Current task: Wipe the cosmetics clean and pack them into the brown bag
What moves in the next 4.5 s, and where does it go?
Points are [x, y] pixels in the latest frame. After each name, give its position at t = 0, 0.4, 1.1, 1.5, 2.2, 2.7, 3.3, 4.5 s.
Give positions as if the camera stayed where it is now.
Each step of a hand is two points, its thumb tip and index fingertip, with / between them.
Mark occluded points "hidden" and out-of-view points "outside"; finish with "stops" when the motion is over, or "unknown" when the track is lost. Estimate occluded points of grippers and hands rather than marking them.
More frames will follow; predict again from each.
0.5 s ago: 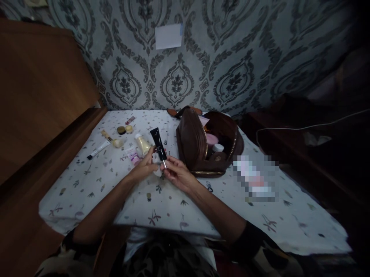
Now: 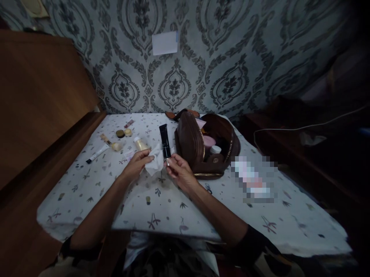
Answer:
black cosmetic tube: [165, 143] [159, 149] [149, 155] [155, 151] [161, 168] [164, 166] [163, 166] [147, 164]
white wipe: [154, 162] [157, 170] [144, 165] [150, 167] [153, 173] [148, 172] [150, 167] [141, 163]
left hand: [155, 156]/[152, 159] [165, 164]/[161, 159] [149, 148]/[152, 149] [159, 156]/[158, 158] [163, 173]/[166, 174] [156, 163]/[155, 163] [155, 158]/[153, 165] [128, 140]/[145, 152]
right hand: [167, 160]/[170, 159] [163, 169]/[168, 170] [155, 171]/[154, 175] [154, 172]/[154, 173] [167, 162]/[165, 168] [179, 157]/[171, 156] [164, 174]/[168, 163] [151, 181]/[154, 179]

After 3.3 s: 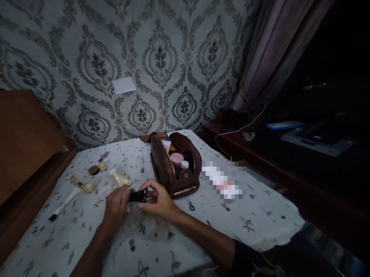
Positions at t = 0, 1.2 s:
black cosmetic tube: [138, 196] [122, 199]
white wipe: [126, 202] [114, 200]
left hand: [129, 190]/[130, 198] [96, 179]/[118, 186]
right hand: [136, 208]/[142, 192] [131, 218]/[133, 215]

